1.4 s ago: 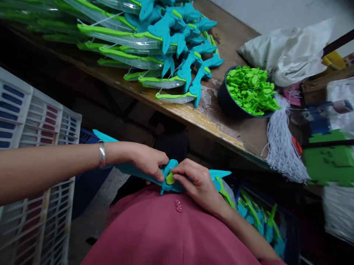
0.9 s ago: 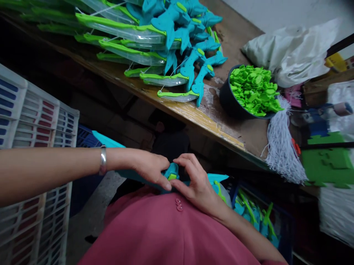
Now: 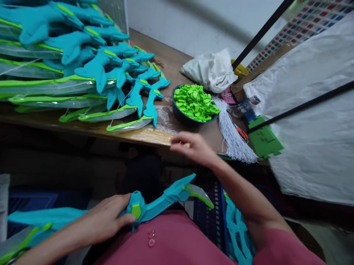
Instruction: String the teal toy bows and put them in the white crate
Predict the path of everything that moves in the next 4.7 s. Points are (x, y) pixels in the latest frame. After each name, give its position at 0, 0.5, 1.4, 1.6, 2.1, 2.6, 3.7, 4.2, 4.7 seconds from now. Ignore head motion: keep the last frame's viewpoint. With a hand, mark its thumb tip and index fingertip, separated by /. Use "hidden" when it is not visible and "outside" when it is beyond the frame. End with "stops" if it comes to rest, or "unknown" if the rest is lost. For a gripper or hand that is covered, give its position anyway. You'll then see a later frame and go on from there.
teal and green toy bow: (136, 209) (130, 195) (117, 158) (119, 162) (118, 165) (121, 167) (119, 168) (136, 163) (139, 177)
green plastic cap: hidden hidden (128, 154) (130, 159) (129, 163) (132, 171) (130, 172) (141, 168) (139, 184)
right hand: (170, 149)/(169, 145) (194, 110)/(196, 108) (135, 166)/(125, 165) (139, 169)/(126, 169) (140, 174)/(126, 175) (129, 183)/(130, 161) (123, 182)/(131, 168) (146, 174)/(148, 159) (219, 149)/(222, 149)

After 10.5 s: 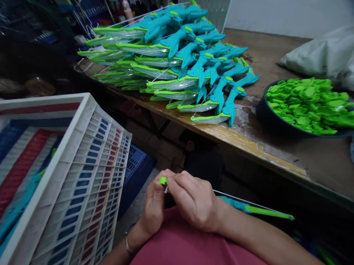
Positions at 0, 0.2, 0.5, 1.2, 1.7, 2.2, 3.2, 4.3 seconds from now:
teal and green toy bow: hidden (223, 193) (189, 200) (181, 197) (178, 196) (179, 195) (181, 195) (188, 200)
white bowstring: (232, 197) (222, 176) (185, 166) (219, 173) (219, 175) (223, 176) (227, 173) (242, 183)
right hand: (172, 193)/(164, 183) (171, 184)/(166, 181) (195, 162)/(195, 166) (170, 166)/(173, 173) (175, 171)/(170, 174) (172, 168)/(170, 171) (179, 166)/(176, 169) (182, 175)/(186, 182)

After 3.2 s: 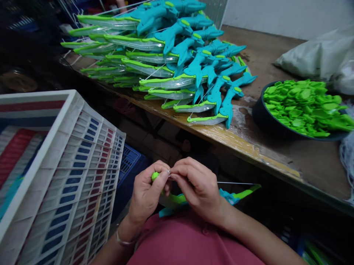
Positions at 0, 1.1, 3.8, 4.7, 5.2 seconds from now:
teal and green toy bow: (177, 205) (185, 211) hidden hidden (203, 188)
white bowstring: (226, 183) (242, 194) outside (279, 184) (215, 131)
right hand: (175, 174)/(171, 178) (178, 185)/(183, 192) (297, 234)/(284, 219) (280, 183)/(262, 182) (231, 127)/(219, 129)

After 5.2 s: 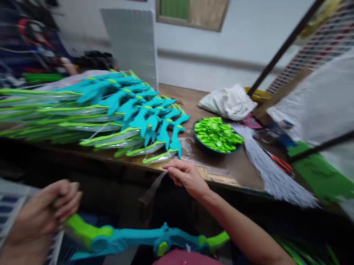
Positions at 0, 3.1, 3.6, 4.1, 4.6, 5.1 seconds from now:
teal and green toy bow: (164, 239) hidden hidden outside outside (100, 264)
white bowstring: (158, 175) (81, 252) (94, 242) (119, 220) (144, 215) (152, 217)
right hand: (167, 169)/(162, 171) outside outside (49, 253)/outside (74, 246)/(66, 255) (86, 229)/(94, 234)

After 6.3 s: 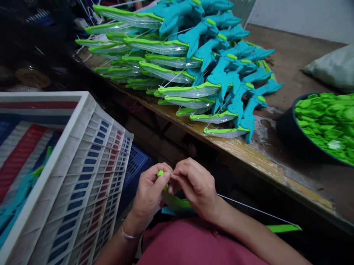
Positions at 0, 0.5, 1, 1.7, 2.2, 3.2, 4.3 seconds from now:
teal and green toy bow: (181, 207) (178, 204) (175, 204) (176, 203) (175, 201) (178, 205) (178, 205)
white bowstring: (243, 205) (239, 204) (234, 202) (232, 201) (233, 197) (237, 199) (239, 198)
left hand: (170, 172)/(171, 181) (168, 173)/(170, 181) (167, 171)/(168, 181) (167, 172)/(168, 181) (169, 171)/(168, 180) (172, 171)/(171, 178) (172, 171)/(175, 170)

